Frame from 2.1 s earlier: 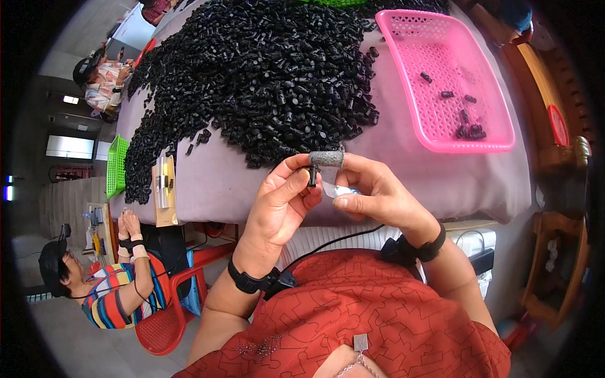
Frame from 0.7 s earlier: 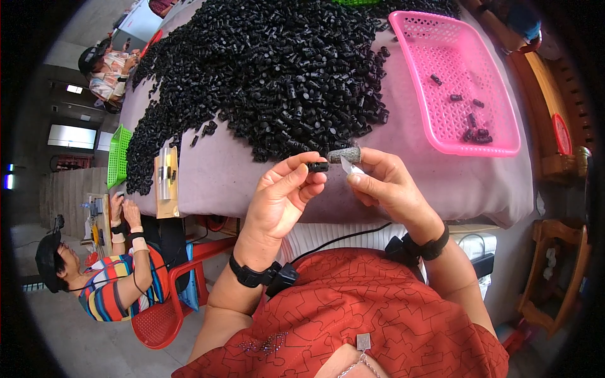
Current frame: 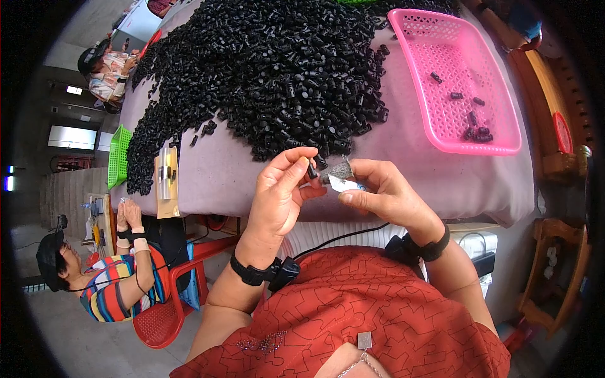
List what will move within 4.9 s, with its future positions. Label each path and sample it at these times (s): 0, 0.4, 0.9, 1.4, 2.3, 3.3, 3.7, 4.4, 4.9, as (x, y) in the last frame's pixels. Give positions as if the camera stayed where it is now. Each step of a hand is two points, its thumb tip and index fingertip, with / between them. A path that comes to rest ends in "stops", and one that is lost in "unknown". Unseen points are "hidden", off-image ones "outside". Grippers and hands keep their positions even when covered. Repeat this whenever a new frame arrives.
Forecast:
small trimming knife with white-wrapped handle: (343, 185) (340, 187) (344, 187) (347, 181) (348, 182) (343, 178) (379, 140) (375, 145) (363, 148)
small black plastic part: (312, 171) (322, 171) (324, 179) (327, 179) (329, 181) (322, 174) (369, 87) hidden hidden
left hand: (299, 159)/(311, 150) (315, 163)/(321, 147) (317, 169)/(324, 152) (320, 169)/(332, 152) (323, 171)/(333, 153) (318, 166)/(333, 147) (356, 85)/(363, 69) (296, 158)/(299, 149) (319, 165)/(324, 153)
right hand: (341, 197)/(331, 184) (339, 199)/(326, 161) (341, 198)/(325, 166) (342, 188)/(325, 164) (346, 192)/(326, 170) (343, 188)/(327, 174) (379, 132)/(368, 133) (366, 143)/(361, 135) (357, 152)/(352, 147)

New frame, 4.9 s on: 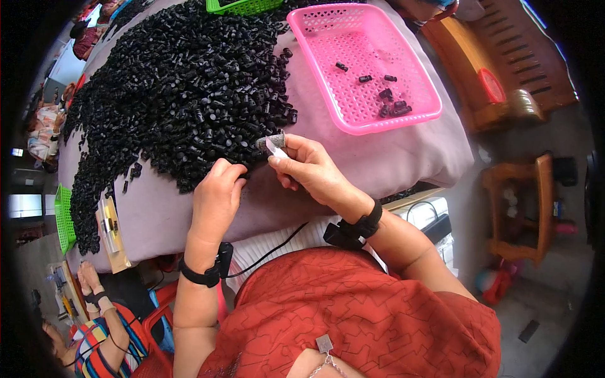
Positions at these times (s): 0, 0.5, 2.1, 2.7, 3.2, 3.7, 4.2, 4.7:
small trimming knife with white-wrapped handle: (278, 153) (266, 187) (264, 198) (263, 187) (265, 191) (266, 190) (268, 183) (266, 190)
small black plastic part: hidden (237, 166) (247, 185) (248, 184) (247, 184) (248, 184) (249, 182) (249, 179)
left hand: (241, 181)/(243, 168) (229, 167)/(233, 156) (238, 183)/(242, 161) (240, 177)/(248, 157) stops
right hand: (272, 159)/(267, 155) (263, 199)/(245, 163) (264, 210)/(243, 174) (263, 197)/(243, 173) (266, 202)/(244, 177) (267, 202)/(243, 173) (266, 195)/(246, 174) (270, 201)/(244, 169)

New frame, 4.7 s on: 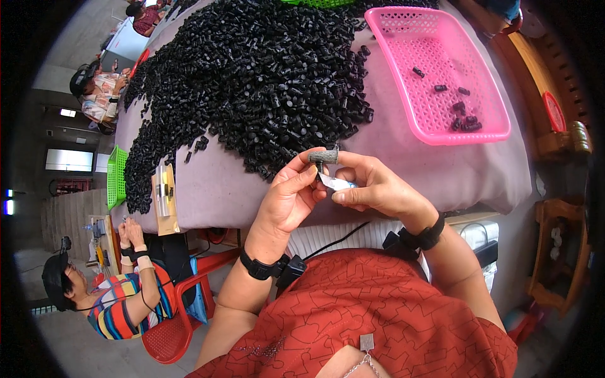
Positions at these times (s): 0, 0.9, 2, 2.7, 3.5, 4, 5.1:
small trimming knife with white-wrapped handle: (336, 183) (336, 183) (356, 150) (357, 150) (340, 180) (337, 187) (336, 195)
small black plastic part: hidden hidden hidden hidden (302, 167) (318, 179) (317, 188)
left hand: (312, 167)/(320, 149) (310, 168)/(321, 148) (291, 158)/(291, 149) (285, 169)/(281, 162) (292, 164)/(302, 147) (310, 170)/(321, 150) (310, 179)/(324, 155)
right hand: (337, 195)/(317, 160) (337, 195)/(313, 161) (351, 147)/(345, 147) (353, 147)/(345, 145) (336, 187)/(321, 155) (336, 197)/(317, 168) (337, 204)/(320, 186)

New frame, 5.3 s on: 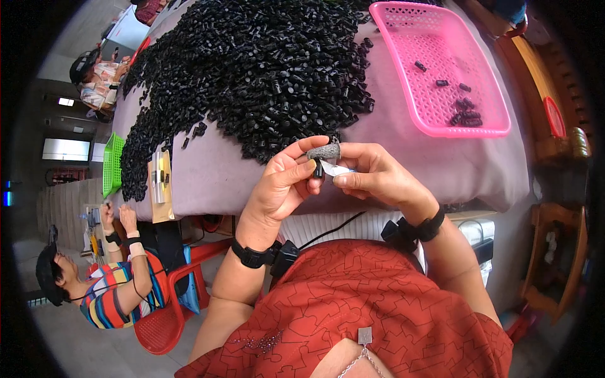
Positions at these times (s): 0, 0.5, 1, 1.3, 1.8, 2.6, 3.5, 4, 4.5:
small trimming knife with white-wrapped handle: (337, 171) (359, 134) (360, 131) (356, 137) (345, 148) (336, 172) (351, 146) (344, 153) (337, 170)
small black plastic part: hidden hidden (298, 166) (295, 164) (306, 155) (317, 161) (307, 152) (298, 152) (313, 155)
left hand: (313, 160)/(325, 139) (377, 72)/(385, 56) (270, 144)/(273, 137) (296, 164)/(291, 160) (300, 158)/(305, 147) (311, 153)/(318, 136) (299, 150)/(308, 135) (290, 146)/(303, 136) (304, 151)/(312, 134)
right hand: (336, 179)/(320, 164) (354, 134)/(350, 134) (354, 132)/(348, 129) (351, 138)/(347, 135) (342, 154)/(335, 140) (336, 180)/(318, 158) (349, 147)/(336, 137) (340, 156)/(333, 153) (335, 176)/(317, 147)

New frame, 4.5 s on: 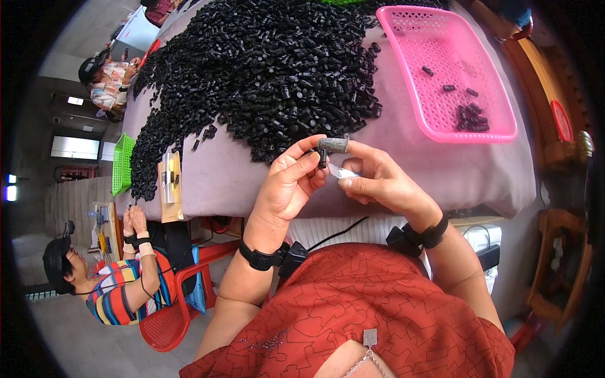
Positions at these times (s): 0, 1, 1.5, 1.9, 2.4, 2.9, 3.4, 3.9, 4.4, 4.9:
small trimming knife with white-wrapped handle: (344, 174) (343, 175) (344, 170) (346, 172) (345, 175) (343, 178) (351, 162) (366, 140) (362, 147) (357, 150)
left hand: (313, 154)/(321, 138) (317, 159)/(326, 146) (319, 162)/(332, 146) (319, 160)/(331, 144) (319, 160)/(335, 144) (319, 159)/(335, 142) (315, 147)/(329, 132) (385, 89)/(386, 72) (270, 147)/(271, 140) (293, 153)/(290, 147)
right hand: (342, 180)/(325, 151) (342, 179)/(323, 155) (344, 174)/(324, 162) (343, 178)/(323, 159) (345, 181)/(323, 158) (343, 182)/(322, 161) (351, 169)/(328, 147) (361, 138)/(354, 139) (354, 153)/(351, 145) (351, 155)/(348, 149)

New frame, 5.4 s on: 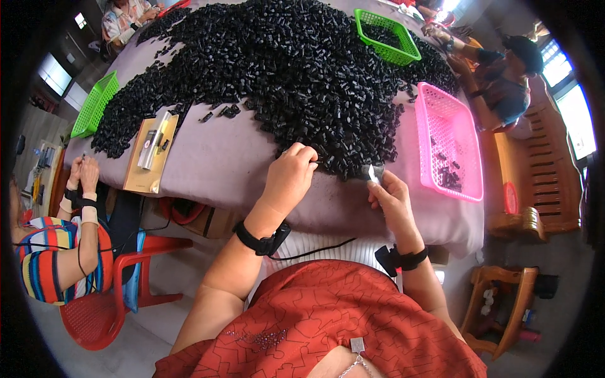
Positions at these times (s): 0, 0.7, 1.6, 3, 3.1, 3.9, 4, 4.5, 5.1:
small trimming knife with white-wrapped handle: (374, 180) (328, 144) (357, 182) (361, 186) (361, 187) (367, 188) (368, 187) (369, 187) (374, 184)
small black plastic part: (315, 162) (316, 148) (334, 169) (344, 181) (343, 182) (344, 179) stops
left hand: (313, 164)/(312, 160) (307, 144)/(318, 141) (326, 165)/(334, 159) (341, 172)/(343, 163) (340, 173)/(342, 163) (343, 170)/(346, 159) (343, 170)/(346, 159) (344, 170)/(348, 157) (347, 171)/(351, 158)
right hand: (369, 182)/(367, 179) (327, 145)/(320, 145) (357, 186)/(350, 175) (363, 190)/(349, 171) (363, 191)/(348, 172) (370, 192)/(352, 174) (370, 191)/(352, 174) (370, 190)/(351, 173) (376, 188)/(358, 177)

